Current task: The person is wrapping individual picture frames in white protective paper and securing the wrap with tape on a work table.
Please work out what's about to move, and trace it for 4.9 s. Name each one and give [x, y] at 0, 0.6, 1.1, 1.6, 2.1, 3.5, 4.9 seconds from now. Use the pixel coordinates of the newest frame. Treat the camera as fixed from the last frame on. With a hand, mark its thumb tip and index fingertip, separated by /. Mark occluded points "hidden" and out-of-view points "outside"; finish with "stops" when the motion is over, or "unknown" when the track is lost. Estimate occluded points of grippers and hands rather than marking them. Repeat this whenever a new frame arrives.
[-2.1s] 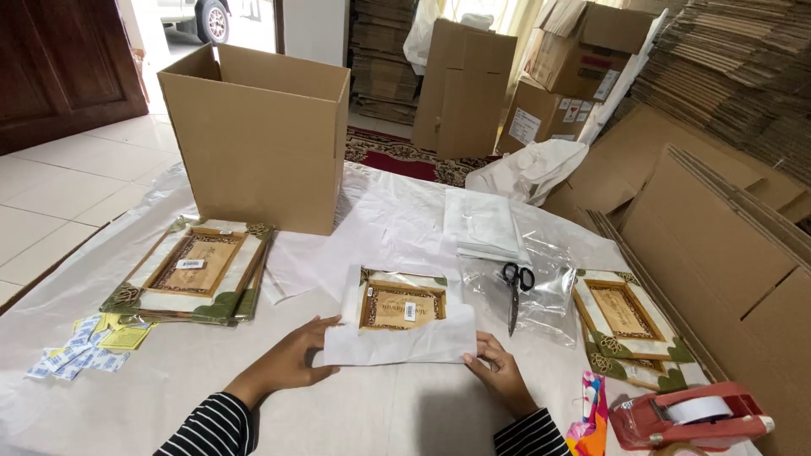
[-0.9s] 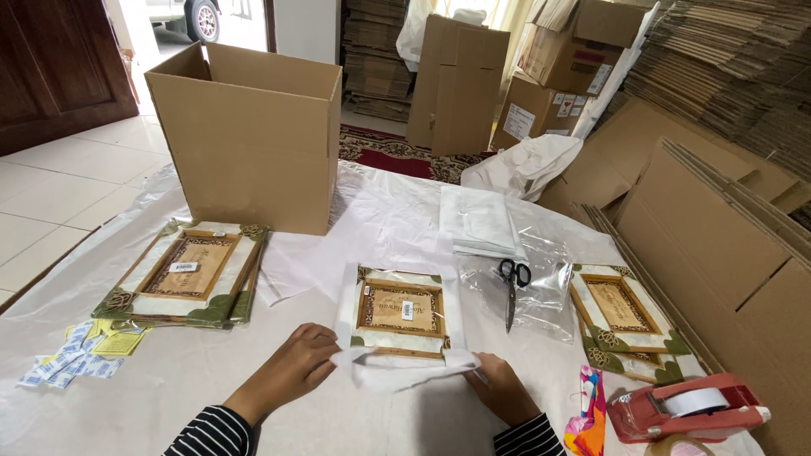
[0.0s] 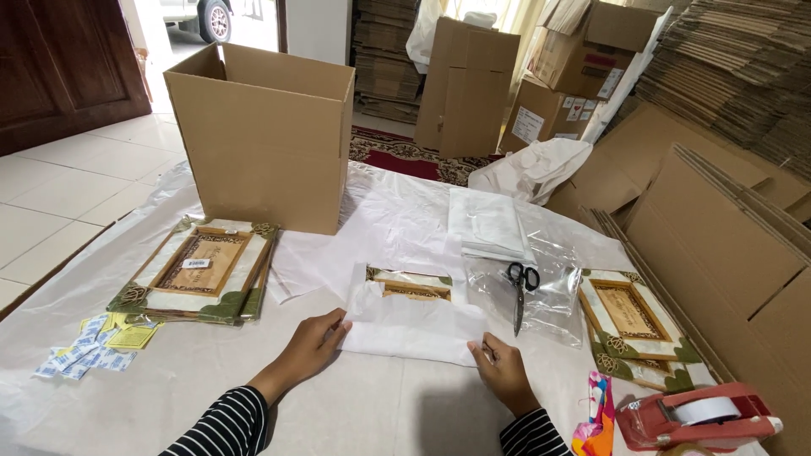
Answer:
white wrapping paper sheet: [411, 322] [410, 351] [410, 338] [409, 322] stops
left hand: [348, 323]/[337, 337] [343, 358]/[351, 355] [348, 345]/[355, 343] [353, 322]/[362, 324] [358, 305]/[351, 297] [357, 291]/[358, 288] [357, 286]/[356, 288]
right hand: [471, 344]/[493, 361] [472, 367]/[475, 348] [473, 349]/[472, 361] [472, 336]/[487, 355] [464, 323]/[471, 313] [462, 303]/[462, 291] [457, 297]/[458, 301]

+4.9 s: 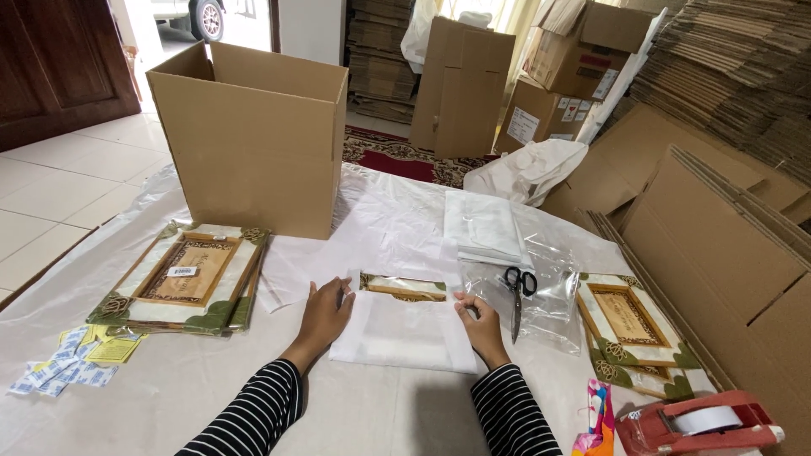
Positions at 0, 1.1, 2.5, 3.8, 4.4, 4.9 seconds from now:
left hand: [352, 294]/[351, 296] [352, 295]/[351, 296] [353, 293]/[353, 291] [358, 295]/[355, 271] stops
right hand: [455, 304]/[456, 308] [455, 305]/[456, 311] [456, 304]/[457, 310] [457, 310]/[459, 286] [454, 313]/[453, 285] [453, 310]/[452, 281]

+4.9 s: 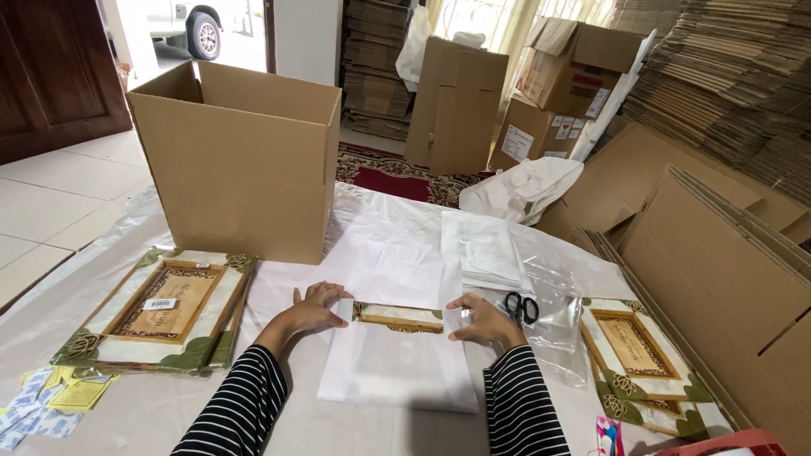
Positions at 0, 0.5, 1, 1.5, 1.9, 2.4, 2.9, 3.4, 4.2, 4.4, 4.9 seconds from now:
left hand: [351, 325]/[350, 298] [350, 326]/[340, 274] [348, 328]/[357, 299] [339, 330]/[347, 332] [337, 330]/[347, 332] [338, 331]/[352, 324] [333, 324]/[355, 313] [335, 327]/[350, 321] [338, 323]/[353, 321] [342, 315]/[337, 330] [348, 338]/[330, 350]
right hand: [452, 341]/[450, 309] [453, 340]/[453, 311] [458, 347]/[483, 300] [457, 355]/[447, 350] [459, 358]/[450, 350] [462, 362]/[450, 352] [459, 361]/[449, 352] [457, 369]/[450, 362] [461, 376]/[455, 376] stops

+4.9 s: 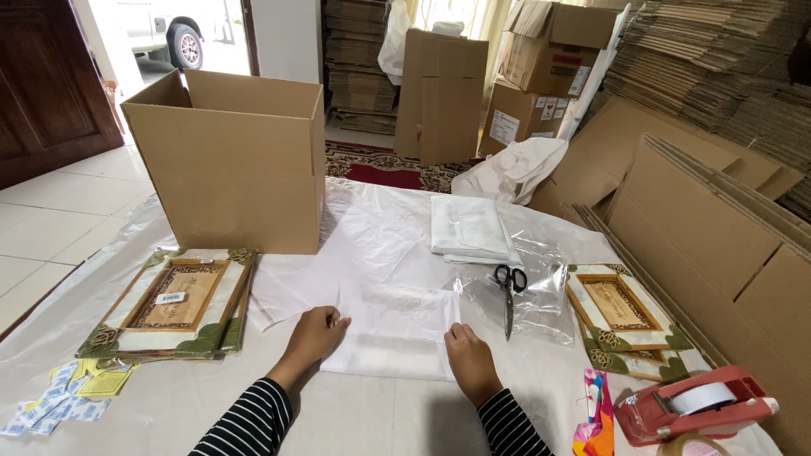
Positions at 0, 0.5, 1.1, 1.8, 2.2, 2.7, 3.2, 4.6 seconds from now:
white wrapping paper sheet: [393, 331] [392, 332] [388, 355] [395, 421] [394, 424] [392, 426] [390, 434] [392, 436]
left hand: [347, 319]/[331, 331] [343, 322]/[328, 329] [337, 349]/[320, 364] [329, 429]/[313, 450] [328, 435]/[315, 451] [324, 435]/[315, 450] [325, 438]/[313, 455] [408, 411]/[416, 373]
right hand: [459, 346]/[452, 348] [458, 346]/[452, 347] [452, 356]/[451, 361] [467, 426]/[465, 429] [461, 414]/[468, 429] [473, 423]/[479, 416] [475, 431]/[481, 443] [471, 438]/[474, 447]

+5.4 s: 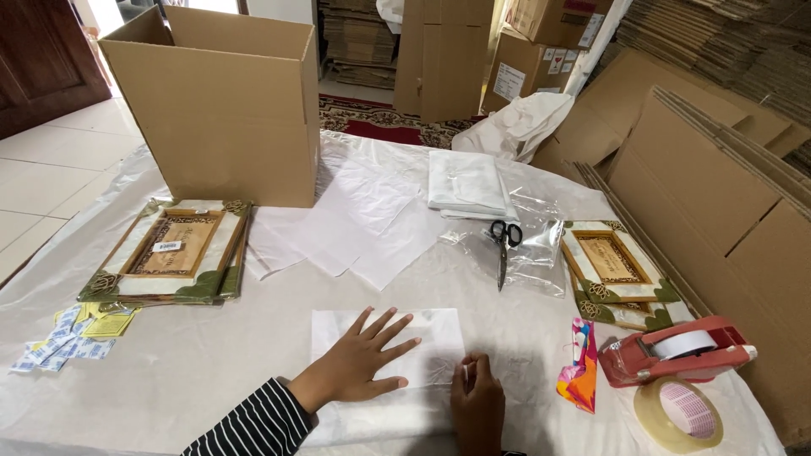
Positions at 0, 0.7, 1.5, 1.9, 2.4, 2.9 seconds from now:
left hand: [407, 384]/[421, 340] [407, 387]/[421, 340] [404, 371]/[407, 317] [368, 370]/[354, 317] [358, 379]/[347, 324] [359, 378]/[348, 324]
right hand: [459, 366]/[464, 369] [461, 368]/[462, 381] [461, 374]/[466, 386] stops

